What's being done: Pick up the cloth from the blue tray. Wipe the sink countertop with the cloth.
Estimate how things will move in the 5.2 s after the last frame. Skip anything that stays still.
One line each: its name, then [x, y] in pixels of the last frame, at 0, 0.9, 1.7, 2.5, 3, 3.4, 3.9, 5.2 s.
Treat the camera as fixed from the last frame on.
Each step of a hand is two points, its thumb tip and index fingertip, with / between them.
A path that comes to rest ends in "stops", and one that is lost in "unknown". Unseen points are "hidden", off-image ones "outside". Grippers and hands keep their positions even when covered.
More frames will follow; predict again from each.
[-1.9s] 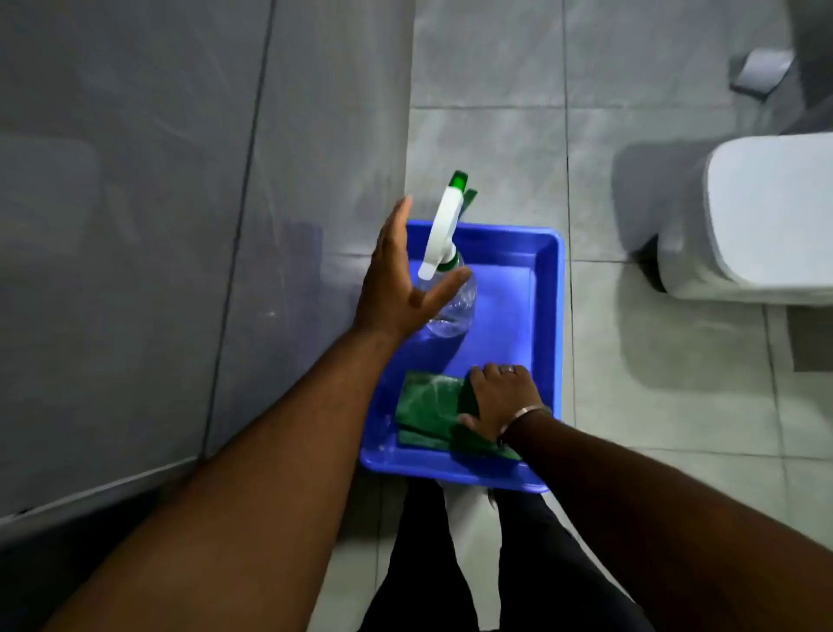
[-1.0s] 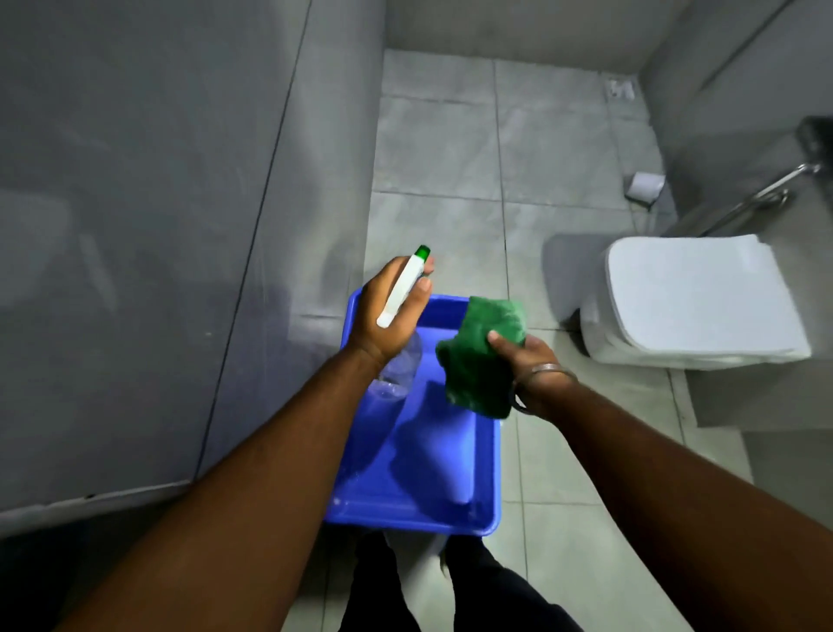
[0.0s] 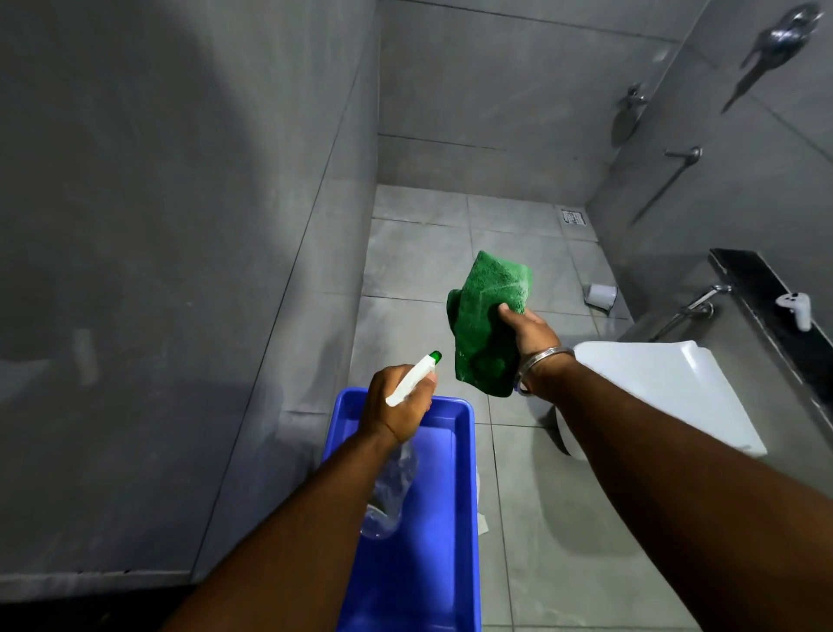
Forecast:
green cloth: [489, 322] [473, 414] outside outside outside outside outside outside
clear spray bottle with white and green nozzle: [396, 456] [387, 434] [399, 406] stops
left hand: [430, 372]/[427, 398] [390, 460]/[363, 436] outside outside outside outside outside outside
right hand: [496, 307]/[490, 305] [476, 412]/[471, 397] outside outside outside outside outside/[110, 627] outside

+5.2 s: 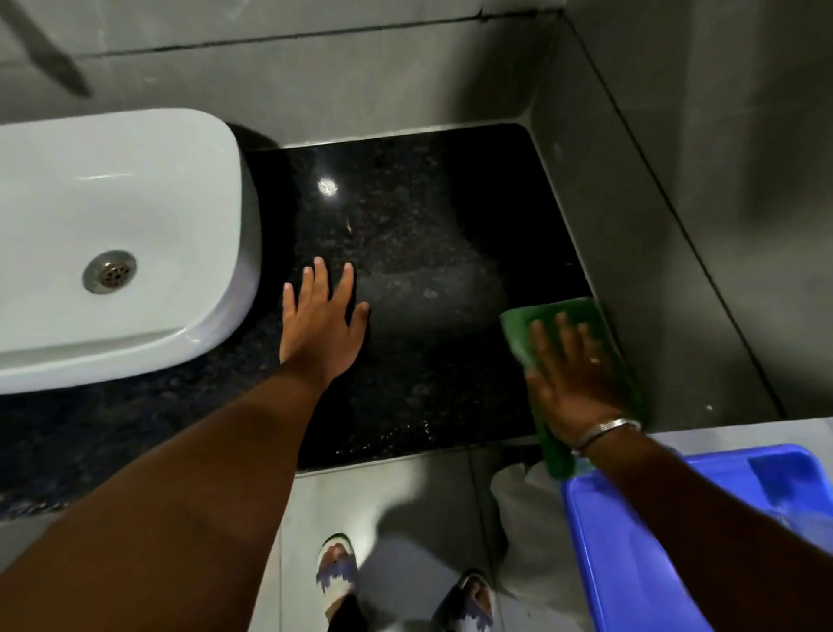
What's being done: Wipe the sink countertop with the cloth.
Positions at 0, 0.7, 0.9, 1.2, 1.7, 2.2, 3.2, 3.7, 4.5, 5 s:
green cloth: [570, 382] [536, 406] [413, 431] [409, 436] [311, 438] [166, 465] [119, 468] outside outside outside
left hand: [360, 305]/[344, 267] [359, 306]/[345, 269] [361, 309]/[340, 268] [257, 411]/[247, 369] outside outside outside outside outside outside
right hand: [529, 367]/[538, 330] [502, 386]/[533, 355] [376, 447]/[394, 395] [364, 444]/[386, 394] [257, 438]/[298, 392] [126, 482]/[160, 431] [74, 479]/[122, 422] outside outside outside

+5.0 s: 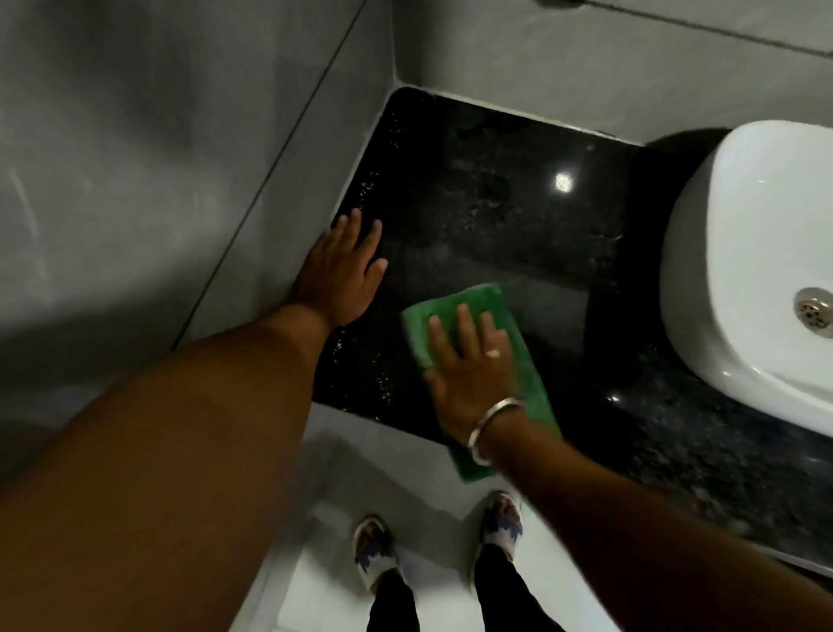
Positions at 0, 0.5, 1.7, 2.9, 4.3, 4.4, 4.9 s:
green cloth: [478, 374] [462, 306] [423, 139] [383, 203] [348, 347] [366, 295] [352, 371]
left hand: [379, 261]/[372, 221] [378, 260]/[372, 220] [451, 145]/[428, 102] [427, 214]/[380, 153] [402, 345]/[344, 288] [418, 299]/[364, 246] [368, 425]/[374, 353]
right hand: [428, 375]/[434, 321] [425, 290]/[440, 246] [506, 236]/[515, 200] [491, 235]/[503, 201] [498, 242]/[517, 201] stops

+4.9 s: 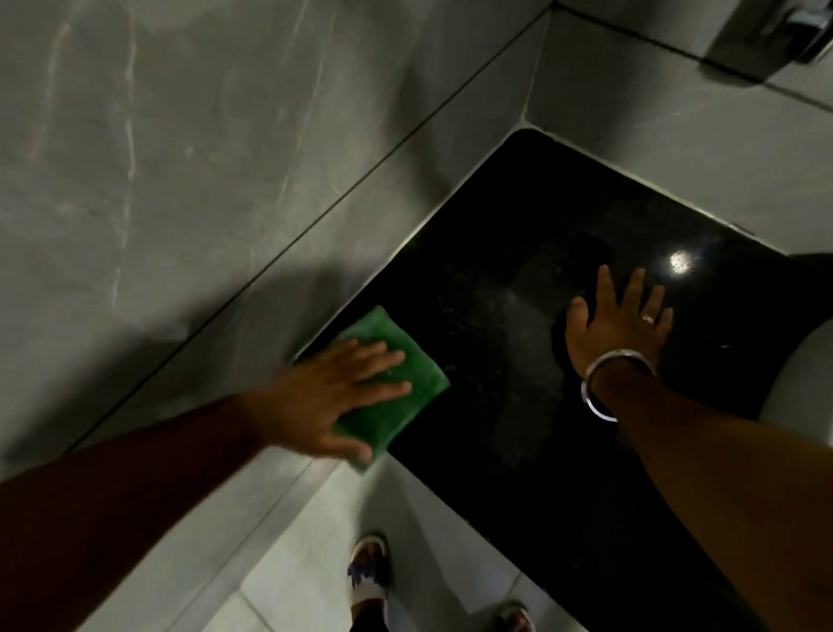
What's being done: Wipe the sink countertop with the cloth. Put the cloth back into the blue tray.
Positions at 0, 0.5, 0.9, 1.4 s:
green cloth: [377, 386] [497, 473] [488, 487] outside
left hand: [373, 444]/[405, 376] [502, 528]/[546, 466] [457, 462]/[442, 419] outside
right hand: [579, 305]/[609, 272] [584, 321]/[586, 298] [517, 455]/[521, 394] outside

